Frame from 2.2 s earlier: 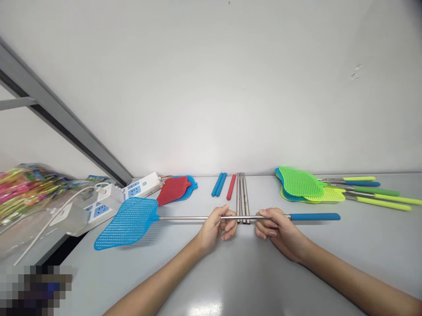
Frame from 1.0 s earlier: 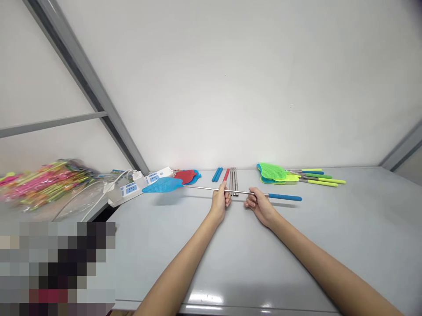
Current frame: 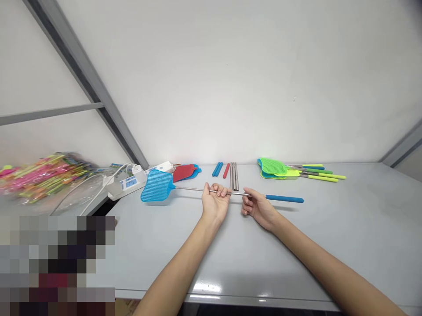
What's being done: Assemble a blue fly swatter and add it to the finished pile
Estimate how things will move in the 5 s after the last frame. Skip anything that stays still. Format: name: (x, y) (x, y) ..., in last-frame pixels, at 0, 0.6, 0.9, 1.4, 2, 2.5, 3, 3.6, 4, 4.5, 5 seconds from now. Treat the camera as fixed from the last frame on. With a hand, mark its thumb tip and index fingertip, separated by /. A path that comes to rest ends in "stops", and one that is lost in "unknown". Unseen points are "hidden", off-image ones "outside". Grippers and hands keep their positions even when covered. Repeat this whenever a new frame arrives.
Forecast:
blue telescopic fly swatter: (222, 192) (217, 190) (223, 194) (221, 195) (219, 195) (223, 196) (219, 199) stops
left hand: (208, 183)/(215, 191) (211, 181)/(214, 185) (207, 183)/(207, 187) (202, 183)/(204, 188) (202, 182)/(205, 187) (210, 182)/(214, 188) (217, 185)/(220, 192) (217, 185)/(220, 192) (212, 187)/(214, 188) (213, 188)/(213, 183) (212, 187)/(211, 184)
right hand: (247, 188)/(250, 201) (246, 187)/(250, 198) (246, 190)/(250, 199) (247, 192)/(250, 200) (246, 191)/(250, 200) (243, 192)/(245, 206) (240, 196)/(241, 211) (241, 195)/(241, 210) (238, 197)/(248, 212) (238, 196)/(250, 210) (241, 195)/(253, 208)

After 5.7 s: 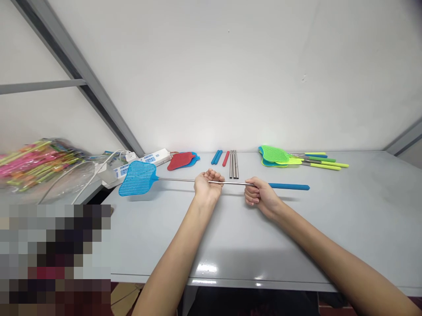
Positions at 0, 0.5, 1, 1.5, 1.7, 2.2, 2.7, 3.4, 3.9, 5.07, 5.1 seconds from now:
left hand: (210, 174)/(208, 170) (208, 172)/(205, 171) (204, 169)/(203, 172) (205, 167)/(207, 170) (206, 168)/(208, 170) (206, 169)/(209, 170) (206, 169)/(209, 169) (207, 171)/(213, 167) (208, 171)/(215, 168) (210, 170)/(220, 170) (211, 170)/(220, 170)
right hand: (247, 181)/(260, 191) (250, 180)/(264, 189) (250, 180)/(264, 190) (252, 179)/(266, 191) stops

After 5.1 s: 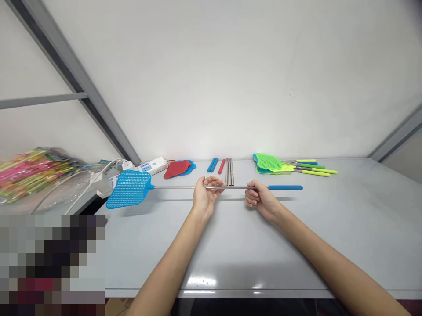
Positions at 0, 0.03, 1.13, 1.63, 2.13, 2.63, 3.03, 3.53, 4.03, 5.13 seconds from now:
blue telescopic fly swatter: (206, 187) (207, 187) (207, 187) (206, 187) (204, 187) (203, 187) (199, 185) (201, 191) (200, 192) (193, 196)
left hand: (207, 178)/(216, 178) (207, 178)/(216, 178) (211, 178)/(225, 181) (213, 178)/(226, 181) (215, 177)/(227, 181) (218, 176)/(229, 181) (224, 177)/(233, 181) (239, 185)/(241, 189) (243, 187)/(244, 195) (233, 183)/(244, 200)
right hand: (249, 184)/(260, 195) (249, 184)/(261, 195) (251, 183)/(261, 194) (252, 182)/(262, 192) (252, 182)/(262, 193) (252, 182)/(262, 193) (251, 182)/(259, 194) (246, 185)/(252, 199) stops

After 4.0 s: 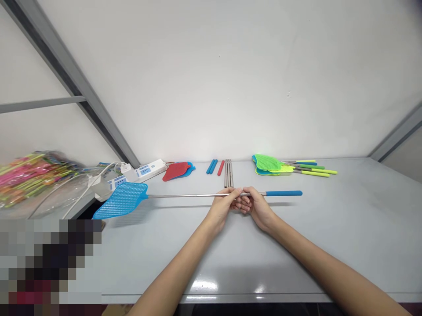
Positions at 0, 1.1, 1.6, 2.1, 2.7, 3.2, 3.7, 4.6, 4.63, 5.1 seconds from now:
blue telescopic fly swatter: (199, 195) (192, 198) (197, 189) (203, 188) (191, 191) (187, 194) stops
left hand: (242, 190)/(243, 197) (232, 185)/(244, 202) (207, 176)/(224, 189) (201, 176)/(207, 188) (219, 177)/(216, 194) (236, 185)/(233, 198) (241, 188)/(243, 204) (235, 192)/(235, 207) stops
right hand: (244, 188)/(250, 203) (243, 188)/(248, 203) (252, 183)/(255, 196) (254, 182)/(258, 195) (251, 184)/(254, 197) (243, 190)/(246, 203) (243, 189)/(246, 205) (239, 190)/(244, 206) stops

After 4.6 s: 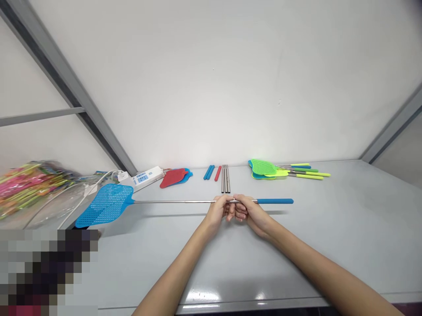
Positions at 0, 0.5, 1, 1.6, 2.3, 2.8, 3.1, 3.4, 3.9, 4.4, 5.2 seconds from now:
blue telescopic fly swatter: (185, 202) (186, 200) (188, 202) (190, 203) (186, 204) (186, 204) (194, 200) (195, 201) (186, 203) (178, 200) (185, 196)
left hand: (232, 197)/(232, 213) (232, 198)/(230, 213) (231, 198)/(224, 211) (232, 199)/(229, 214) (235, 198)/(244, 214) (235, 198)/(248, 210) (232, 196)/(236, 213) (233, 195)/(239, 211) (234, 194)/(240, 212) (231, 194)/(244, 206) (228, 193)/(221, 202)

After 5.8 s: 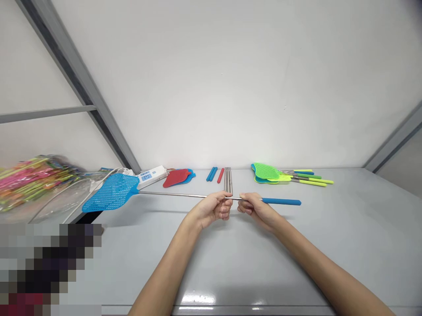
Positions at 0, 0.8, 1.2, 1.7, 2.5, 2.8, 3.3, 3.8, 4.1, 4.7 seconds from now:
blue telescopic fly swatter: (191, 196) (196, 196) (196, 195) (195, 194) (214, 187) (213, 187) (202, 192) (205, 193) (206, 193) (193, 193)
left hand: (231, 194)/(225, 205) (229, 194)/(223, 204) (224, 194)/(218, 203) (218, 192)/(209, 202) (199, 179)/(207, 189) (202, 182)/(208, 189) (204, 188)/(207, 191) (204, 191)/(206, 195) (206, 188)/(211, 192) (225, 189)/(226, 195)
right hand: (241, 194)/(254, 205) (242, 194)/(256, 205) (244, 193)/(259, 204) (247, 192)/(261, 202) (258, 187)/(268, 200) (259, 186)/(269, 200) (258, 188)/(265, 201) (257, 187)/(264, 200) (259, 185)/(266, 199) (251, 188)/(255, 203)

